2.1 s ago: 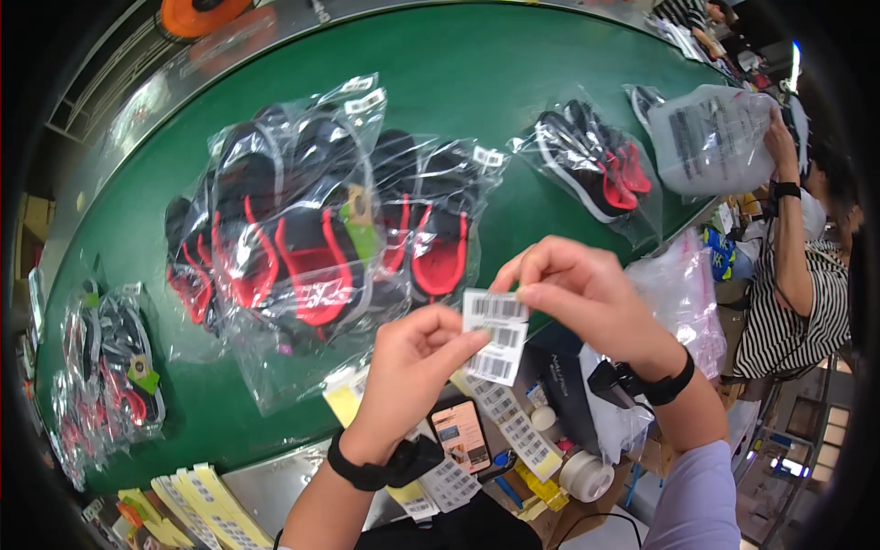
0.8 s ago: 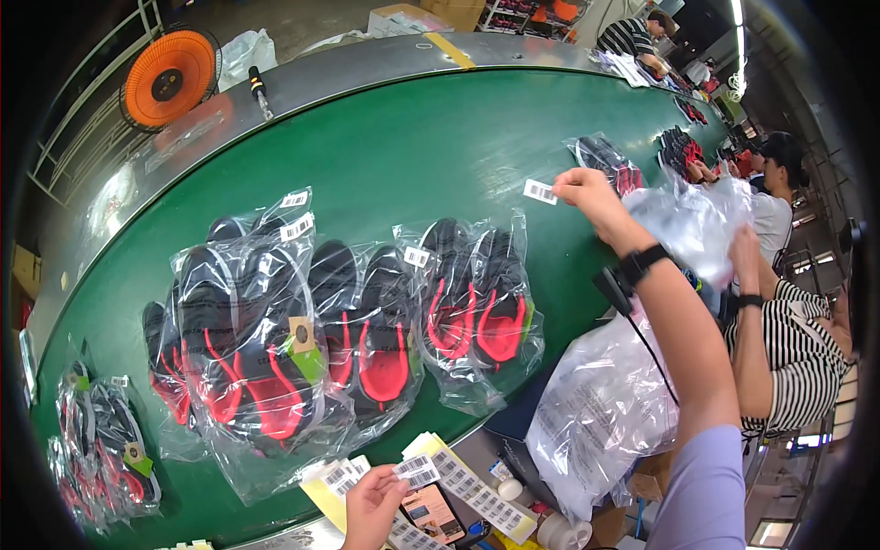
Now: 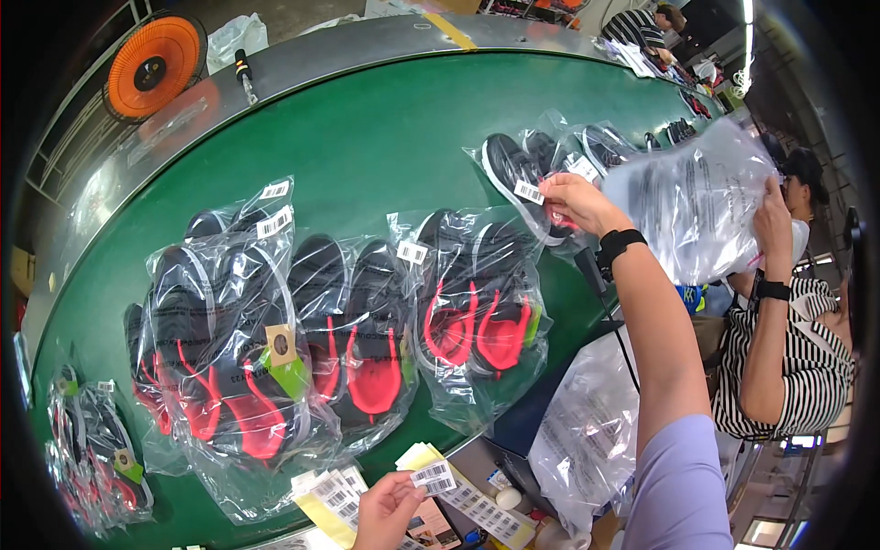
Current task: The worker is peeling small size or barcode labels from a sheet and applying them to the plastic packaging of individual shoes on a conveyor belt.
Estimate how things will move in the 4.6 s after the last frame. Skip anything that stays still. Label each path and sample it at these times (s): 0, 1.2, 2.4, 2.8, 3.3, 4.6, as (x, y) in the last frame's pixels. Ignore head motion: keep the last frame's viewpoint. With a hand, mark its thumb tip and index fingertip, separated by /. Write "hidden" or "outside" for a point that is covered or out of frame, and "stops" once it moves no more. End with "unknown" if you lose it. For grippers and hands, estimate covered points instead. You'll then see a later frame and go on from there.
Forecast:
bagged pair of black and red shoes: (533, 176) (541, 178) (358, 345) stops
white barcode label: (529, 191) (529, 215) stops
white barcode label: (430, 472) (433, 475) (375, 488) (411, 461) (445, 194) (465, 205)
white barcode label: (436, 485) (446, 486) (417, 464) (436, 471) (410, 482) (279, 489)
left hand: (418, 493)/(415, 476) (431, 491)/(427, 479) (371, 517)/(360, 494) (391, 513)/(354, 460) (375, 506)/(353, 466) (272, 544)/(222, 500)
right hand: (542, 190)/(542, 190) (569, 211)/(580, 202) (384, 493)/(387, 480) (440, 466)/(443, 465) (452, 184)/(458, 186) (556, 224)/(556, 225)

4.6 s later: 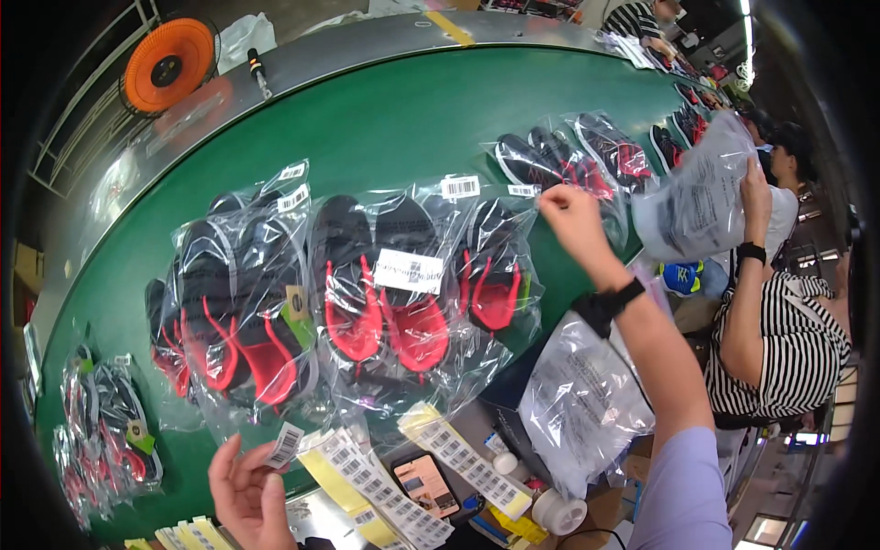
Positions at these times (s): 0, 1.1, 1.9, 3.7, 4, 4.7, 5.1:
bagged pair of black and red shoes: (550, 162) (441, 250) (491, 258) stops
white barcode label: (286, 444) (335, 446) (434, 369) (402, 201) stops
left hand: (274, 478)/(232, 435) (323, 479)/(289, 437) (383, 386)/(393, 333) (342, 494)/(340, 478) (346, 513)/(340, 498) (364, 520)/(346, 503) (363, 518)/(347, 497)
right hand: (542, 201)/(543, 202) (420, 344)/(446, 328) (479, 340)/(466, 326) (568, 128)/(564, 86) unknown

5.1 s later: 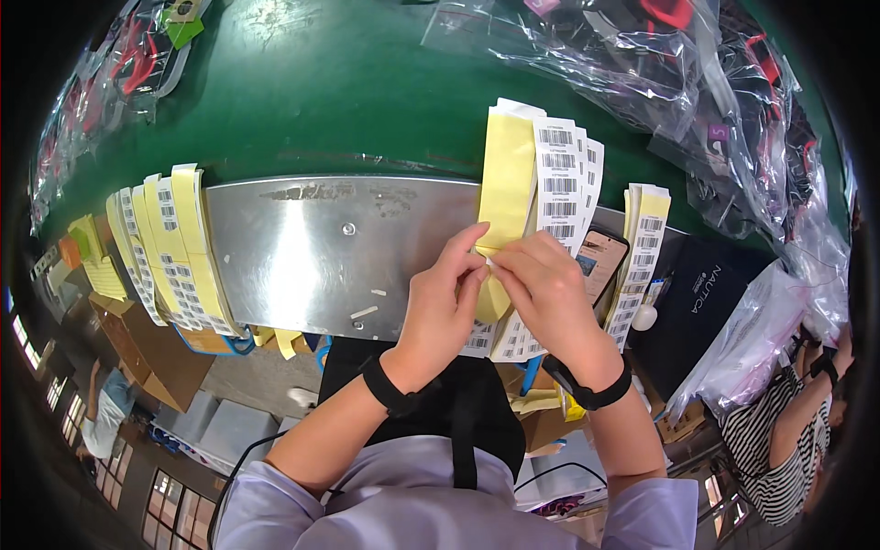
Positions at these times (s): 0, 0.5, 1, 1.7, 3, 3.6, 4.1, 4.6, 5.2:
bagged pair of black and red shoes: hidden hidden hidden (788, 155) hidden (775, 83) (778, 85) (788, 99) (788, 99)
white barcode label: (485, 257) (532, 249) (628, 275) hidden hidden hidden (806, 118) hidden hidden
yellow label backing strip: (503, 220) (500, 230) (544, 278) (544, 278) (544, 278) (544, 278) (544, 278) (544, 278) (489, 234)
left hand: (477, 273)/(482, 229) (473, 280)/(473, 234) (529, 226)/(552, 197) (599, 223)/(577, 188) unknown
right hand: (504, 273)/(503, 264) (546, 256)/(548, 251) (615, 303)/(638, 276) (805, 195)/(827, 189) unknown

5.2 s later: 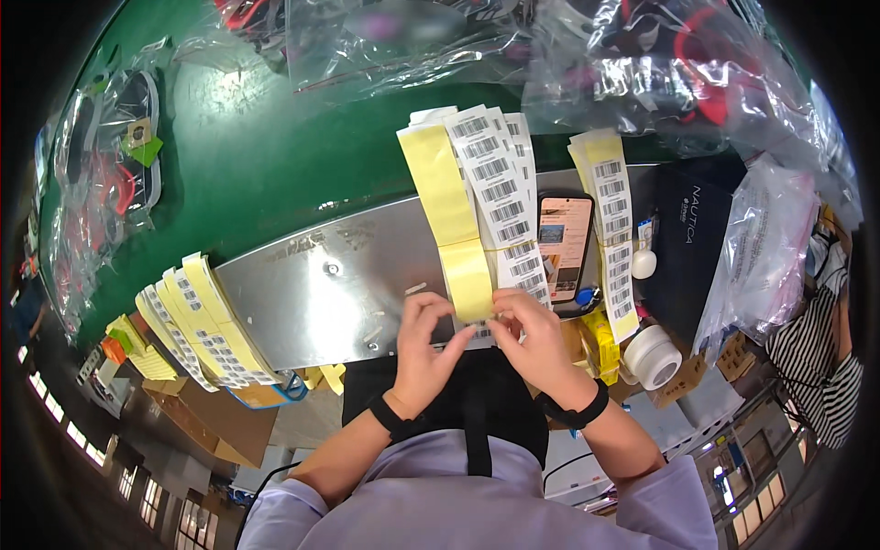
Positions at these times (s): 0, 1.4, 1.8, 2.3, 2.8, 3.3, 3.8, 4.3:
bagged pair of black and red shoes: hidden hidden (747, 48) (794, 83) hidden (306, 298) (328, 315) (328, 315)
white barcode label: (478, 329) hidden (758, 52) hidden hidden (212, 349) (320, 162) (345, 224)
yellow label backing strip: (457, 234) (439, 237) (428, 235) (450, 242) (471, 242) (505, 244) (477, 277) (516, 230)
left hand: (467, 332)/(451, 306) (468, 329)/(466, 282) (482, 327)/(477, 281) (503, 337)/(502, 289) (501, 353)/(512, 326) (513, 338)/(524, 324) (500, 353)/(508, 339) (518, 372)/(529, 355)

